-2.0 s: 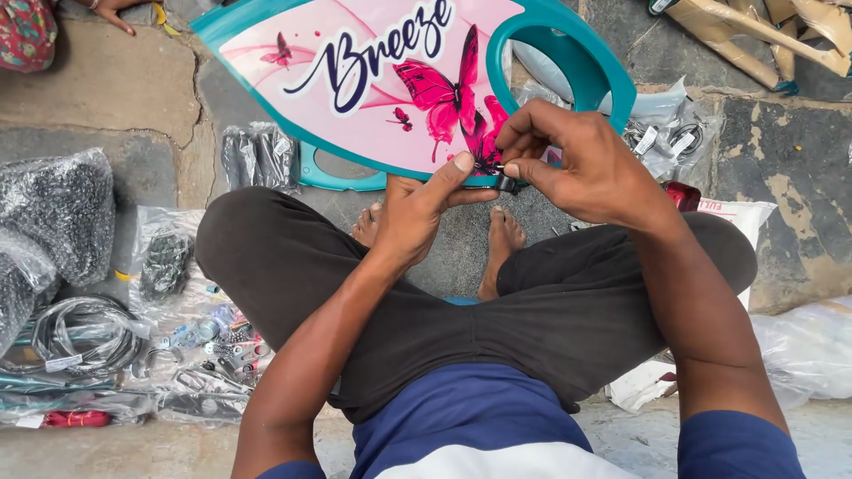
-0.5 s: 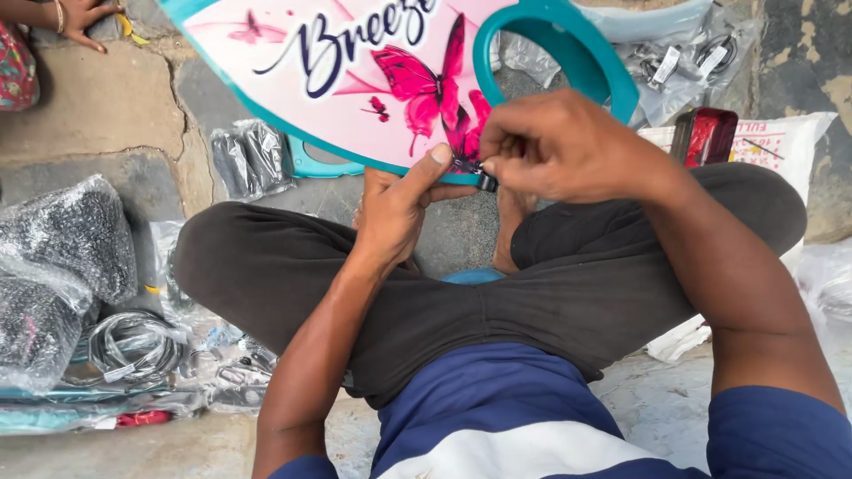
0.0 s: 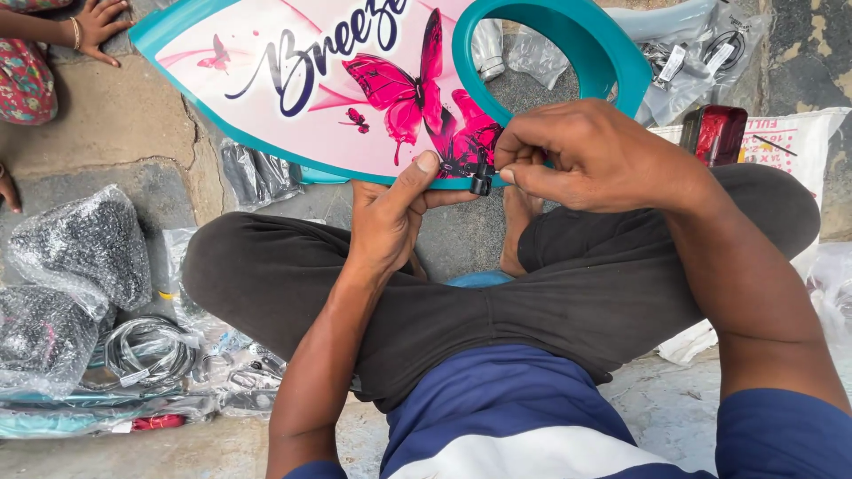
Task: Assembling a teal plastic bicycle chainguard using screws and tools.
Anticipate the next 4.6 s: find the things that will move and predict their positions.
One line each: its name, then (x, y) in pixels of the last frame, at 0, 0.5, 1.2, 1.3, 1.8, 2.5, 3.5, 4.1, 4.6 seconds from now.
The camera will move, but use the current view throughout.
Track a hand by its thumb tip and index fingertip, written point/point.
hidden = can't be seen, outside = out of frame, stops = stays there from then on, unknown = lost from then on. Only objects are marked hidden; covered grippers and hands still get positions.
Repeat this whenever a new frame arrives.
teal chainguard with pink butterfly decal: (397, 73) (384, 73) (355, 82) (356, 82) (356, 80) (411, 66) (425, 77) (433, 80) (428, 74)
small black clamp: (481, 181) (478, 180) (466, 168) (468, 171) (467, 174) (462, 171) (451, 177) (455, 178) (445, 168)
left hand: (426, 156)/(441, 135) (424, 157)/(441, 141) (416, 154)/(432, 142) (419, 157)/(432, 141) (421, 159)/(431, 143) (418, 134)/(446, 131) (448, 150)/(446, 140) (450, 149)/(450, 135) (437, 139)/(430, 122)
right hand: (510, 179)/(507, 162) (497, 175)/(499, 160) (483, 162)/(505, 109) (481, 163)/(504, 83) (478, 174)/(480, 125) (475, 170)/(457, 135) (479, 172)/(454, 150) (472, 177)/(457, 149) (468, 172)/(472, 130)

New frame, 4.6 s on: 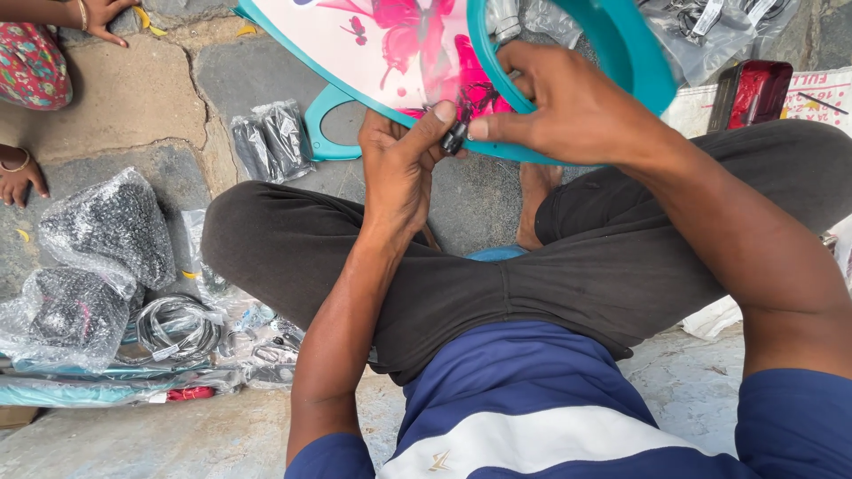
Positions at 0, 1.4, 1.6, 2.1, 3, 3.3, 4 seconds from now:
teal chainguard with pink butterfly decal: (433, 33) (476, 258) (481, 258) (476, 254) (483, 256) (477, 260) (480, 265)
small black clamp: (454, 137) hidden hidden hidden (416, 247) (416, 258) (421, 258)
left hand: (444, 106)/(437, 88) (450, 237)/(455, 211) (459, 231)/(453, 213) (443, 222)/(440, 219) (438, 243)/(431, 231) (441, 248)/(436, 243) (438, 269)/(436, 232)
right hand: (479, 140)/(483, 95) (493, 192)/(497, 179) (485, 193)/(493, 182) (472, 192)/(455, 181) (469, 194)/(470, 183) (483, 216)/(477, 196) (488, 213)/(479, 203)

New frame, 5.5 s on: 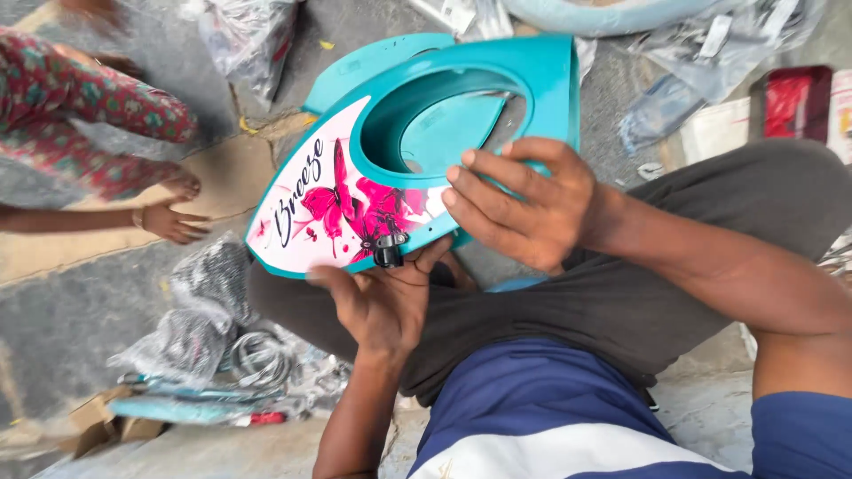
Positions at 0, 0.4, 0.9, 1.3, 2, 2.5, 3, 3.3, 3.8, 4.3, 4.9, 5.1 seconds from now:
teal chainguard with pink butterfly decal: (393, 166) (355, 177) (273, 286) (302, 283) (295, 285) (284, 291) (274, 291) (280, 297) (279, 304) (275, 293) (274, 279) (282, 294)
small black clamp: (386, 251) (430, 234) (349, 301) (403, 268) (401, 270) (387, 269) (379, 267) (384, 271) (376, 274) (392, 279) (371, 295) (365, 305)
thin silver screw: hidden hidden hidden hidden (380, 256) (371, 255) (365, 248) (361, 256) (399, 254) hidden hidden hidden
left hand: (351, 267)/(398, 209) (407, 221)/(410, 193) (333, 311)/(337, 273) (390, 271)/(395, 257) (388, 276)/(389, 275) (373, 277)/(374, 265) (363, 273)/(370, 259) (368, 276)/(371, 263) (360, 276)/(367, 257) (374, 286)/(382, 289) (370, 323)/(384, 303) (418, 390)/(381, 389)
right hand: (467, 193)/(453, 186) (530, 173)/(523, 153) (546, 217)/(544, 193) (531, 130)/(536, 131) (412, 264)/(380, 246) (402, 269)/(374, 247) (383, 251)/(365, 237) (384, 258)/(363, 245) (410, 267)/(403, 253) (358, 275)/(343, 226) (366, 246)/(356, 222) (356, 258)/(340, 227)

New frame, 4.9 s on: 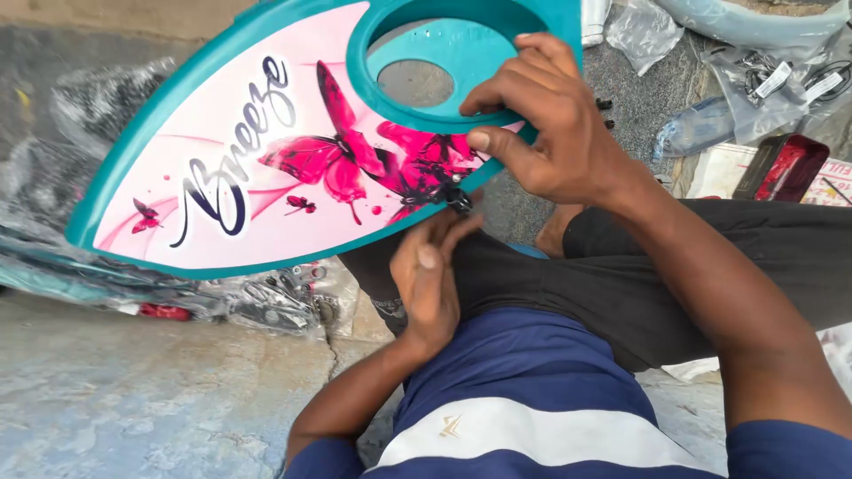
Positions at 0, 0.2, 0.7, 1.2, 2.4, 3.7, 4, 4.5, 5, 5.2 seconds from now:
teal chainguard with pink butterfly decal: (333, 133) (357, 157) (454, 144) (526, 93) (557, 110) (603, 156) (604, 159) (606, 161) (627, 159) (627, 165)
small black clamp: (455, 200) (457, 211) (490, 217) (480, 45) (521, 68) (547, 134) (550, 138) (549, 139) (568, 141) (574, 143)
left hand: (442, 232)/(455, 214) (490, 323)/(450, 311) (459, 263)/(496, 178) (505, 100)/(474, 61) (535, 130)/(516, 83) (545, 192)/(548, 136) (547, 195)/(553, 139) (549, 194)/(555, 139) (563, 194)/(576, 139) (566, 198)/(579, 142)
right hand: (475, 138)/(476, 103) (469, 149)/(471, 101) (564, 61)/(588, 22) (585, 96)/(590, 89) outside/(706, 3) (581, 143)/(565, 139) (580, 141)/(568, 139) (585, 142)/(573, 137) (606, 143)/(585, 141) (603, 142)/(585, 143)

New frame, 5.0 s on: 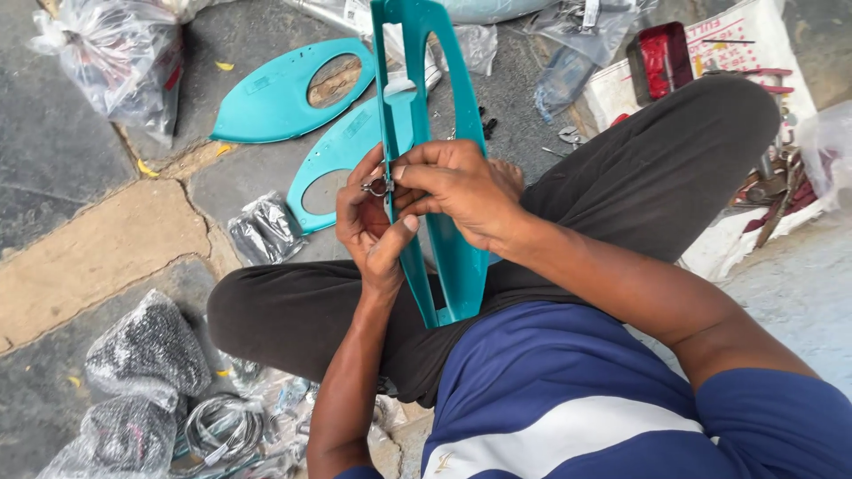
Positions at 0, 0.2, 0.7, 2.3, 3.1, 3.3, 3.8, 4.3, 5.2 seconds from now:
teal chainguard with pink butterfly decal: (429, 166) (429, 171) (408, 175) (401, 183) (289, 215) (287, 218) (272, 248) (267, 259) (254, 259)
small black clamp: (378, 186) (379, 186) (364, 195) (384, 227) (250, 178) (250, 184) (265, 193) (268, 202) (287, 193)
left hand: (409, 219)/(380, 182) (411, 221)/(380, 183) (400, 226)/(363, 193) (386, 246)/(368, 187) (249, 213)/(269, 222) (248, 221)/(265, 215) (258, 234)/(282, 219) (254, 240)/(280, 223) (267, 239)/(297, 222)

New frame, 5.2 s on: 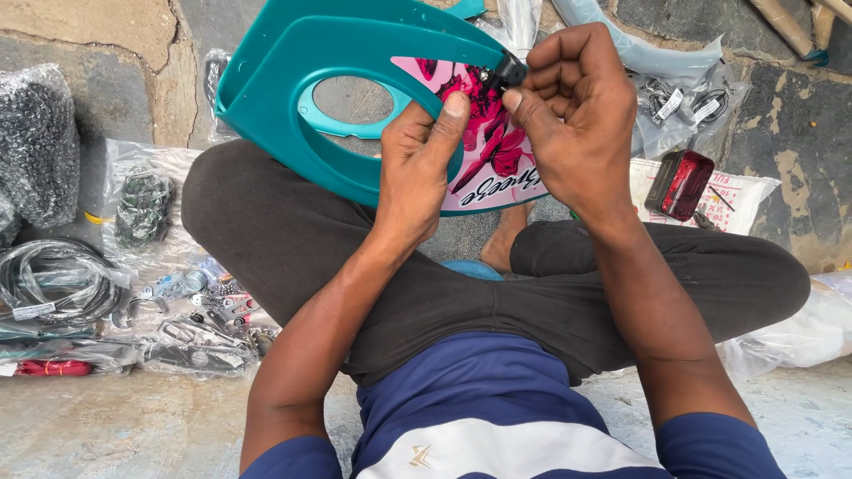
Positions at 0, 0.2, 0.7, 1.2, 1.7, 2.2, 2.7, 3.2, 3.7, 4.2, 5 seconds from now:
teal chainguard with pink butterfly decal: (406, 106) (405, 103) (401, 98) (411, 93) (463, 99) (478, 145) (521, 268) (517, 252) (502, 247) (490, 251) (493, 251)
small black clamp: (509, 72) (512, 73) (523, 80) (515, 98) (509, 88) (531, 144) (560, 219) (558, 220) (557, 221) (556, 222) (567, 226)
left hand: (456, 101)/(479, 106) (461, 105)/(483, 105) (478, 113)/(494, 114) (478, 125)/(473, 128) (510, 106)/(509, 102) (497, 104)/(504, 112) (541, 211)/(556, 198) (567, 212)/(564, 194) (566, 216)/(562, 178) (544, 205)/(537, 169) (552, 210)/(537, 180)
right hand: (513, 87)/(541, 63) (508, 90)/(536, 63) (517, 97)/(533, 57) (506, 117)/(516, 82) (510, 105)/(515, 79) (546, 138)/(551, 127) (595, 217)/(589, 208) (590, 222)/(587, 214) (564, 238)/(588, 213) (556, 242)/(580, 221) (562, 251)/(558, 212)

